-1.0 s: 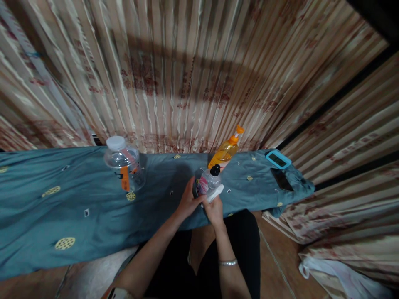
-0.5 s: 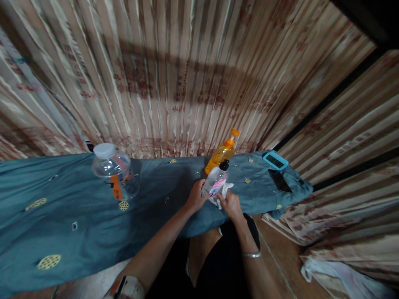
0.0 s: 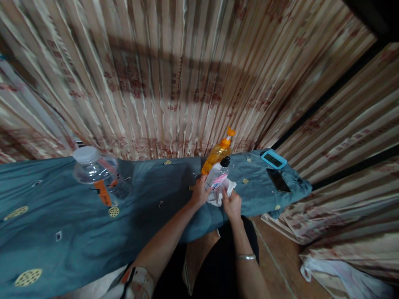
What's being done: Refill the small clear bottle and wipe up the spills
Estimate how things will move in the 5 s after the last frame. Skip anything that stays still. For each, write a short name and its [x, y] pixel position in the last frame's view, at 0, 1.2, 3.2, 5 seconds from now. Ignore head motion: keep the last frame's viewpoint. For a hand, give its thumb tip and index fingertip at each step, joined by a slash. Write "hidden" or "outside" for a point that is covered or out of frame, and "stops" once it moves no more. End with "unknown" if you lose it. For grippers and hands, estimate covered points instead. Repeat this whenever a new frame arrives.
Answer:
large clear bottle with white cap and orange label: [102, 178] [102, 178] [168, 204] [169, 194]
white tissue: [221, 192] [186, 206] [181, 199] [177, 218]
left hand: [210, 189]/[210, 177] [125, 204]/[73, 192] [175, 218]/[165, 199] [165, 216]/[150, 192]
right hand: [221, 188]/[223, 189] [189, 204]/[186, 201] [161, 160]/[163, 167] [180, 192]/[173, 194]

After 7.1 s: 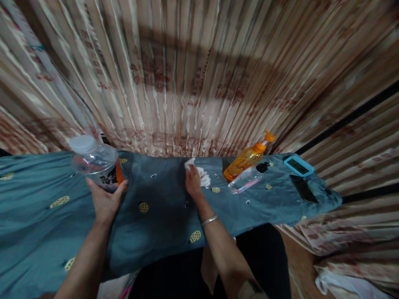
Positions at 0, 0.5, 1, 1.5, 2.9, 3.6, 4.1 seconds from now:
white tissue: [199, 174] [208, 158] [174, 190] [181, 178] [225, 205] [136, 226] [204, 192]
right hand: [178, 175]/[182, 167] [202, 166]/[205, 159] [171, 204]/[165, 194] [175, 195]/[175, 183] [228, 222]/[223, 208] [136, 249]/[131, 238] [203, 203]/[201, 192]

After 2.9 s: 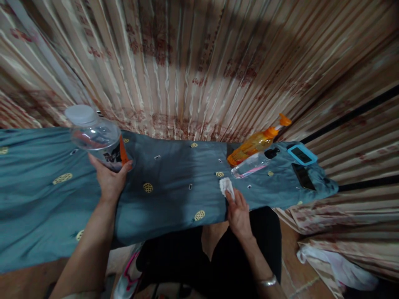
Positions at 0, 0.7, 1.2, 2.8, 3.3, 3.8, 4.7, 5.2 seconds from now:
large clear bottle with white cap and orange label: [100, 141] [103, 142] [104, 142] [105, 148] [105, 146] [106, 145] [101, 142] [102, 142]
white tissue: [227, 188] [141, 204] [207, 175] [160, 150] [203, 142] [173, 175] [216, 193] [231, 196]
left hand: [133, 164]/[88, 152] [133, 163]/[89, 152] [133, 163]/[90, 153] [131, 164]/[97, 155] unknown
right hand: [229, 204]/[225, 191] [142, 224]/[137, 214] [206, 186]/[204, 175] [159, 160]/[158, 151] [193, 146]/[198, 141] [173, 187]/[170, 176] [212, 204]/[213, 192] [239, 193]/[235, 186]

